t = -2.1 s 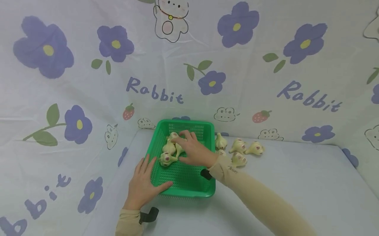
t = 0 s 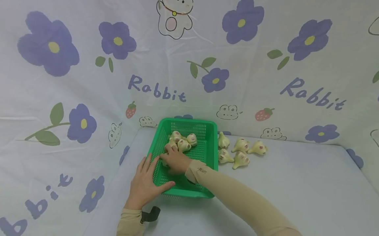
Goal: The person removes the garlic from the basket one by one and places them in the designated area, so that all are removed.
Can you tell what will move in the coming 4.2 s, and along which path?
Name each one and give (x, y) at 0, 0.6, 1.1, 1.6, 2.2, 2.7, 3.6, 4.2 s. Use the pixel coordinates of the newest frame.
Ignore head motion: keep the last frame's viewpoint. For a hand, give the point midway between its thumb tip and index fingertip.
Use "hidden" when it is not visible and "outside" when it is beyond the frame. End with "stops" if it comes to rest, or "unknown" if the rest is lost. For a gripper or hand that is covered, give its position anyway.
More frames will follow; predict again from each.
garlic bulb: (166, 162) (166, 163) (167, 162) (169, 161) (175, 157) (182, 154) (198, 153) (215, 151)
right hand: (170, 160) (169, 161) (172, 162) (174, 159) (178, 156) (185, 152) (200, 151) (214, 150)

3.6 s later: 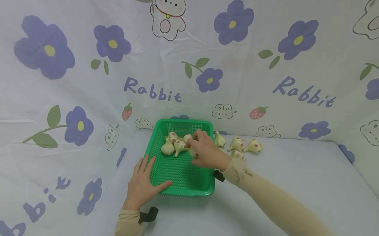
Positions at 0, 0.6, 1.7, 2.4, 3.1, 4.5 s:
garlic bulb: (193, 151) (210, 149) (245, 148) (255, 154) (251, 158) (252, 158)
right hand: (195, 149) (209, 149) (240, 147) (249, 151) (246, 156) (247, 152)

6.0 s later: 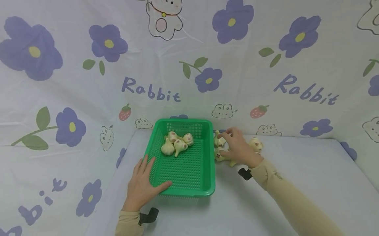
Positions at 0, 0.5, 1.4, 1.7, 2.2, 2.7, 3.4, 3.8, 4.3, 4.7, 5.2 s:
garlic bulb: (180, 146) (180, 146) (180, 146) (180, 146) (180, 146) (178, 146) (177, 147) (178, 153) stops
right hand: (220, 142) (205, 143) (187, 142) (183, 141) (179, 143) (178, 144) (179, 147) (178, 152) (178, 153) (177, 152) (178, 149)

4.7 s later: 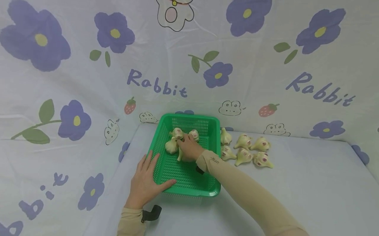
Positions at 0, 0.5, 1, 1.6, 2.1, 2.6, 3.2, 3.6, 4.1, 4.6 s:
garlic bulb: (182, 151) (183, 149) (184, 149) (194, 149) (206, 150) (219, 156) (234, 163) (234, 169) (232, 174) (231, 173)
right hand: (182, 149) (184, 146) (185, 146) (195, 144) (206, 146) (217, 151) (232, 158) (231, 162) (229, 166) (228, 166)

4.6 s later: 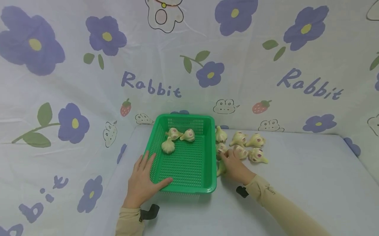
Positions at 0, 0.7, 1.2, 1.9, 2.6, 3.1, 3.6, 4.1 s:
right hand: (223, 162) (223, 156) (224, 150) (216, 142) (193, 140) (179, 139) (169, 139) (168, 137)

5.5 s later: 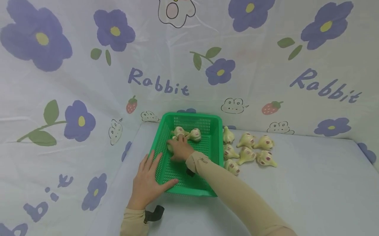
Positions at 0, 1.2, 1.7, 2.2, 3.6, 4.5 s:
garlic bulb: (172, 147) (173, 147) (173, 148) (174, 146) (183, 145) (209, 150)
right hand: (174, 147) (176, 150) (175, 151) (177, 148) (186, 146) (207, 150)

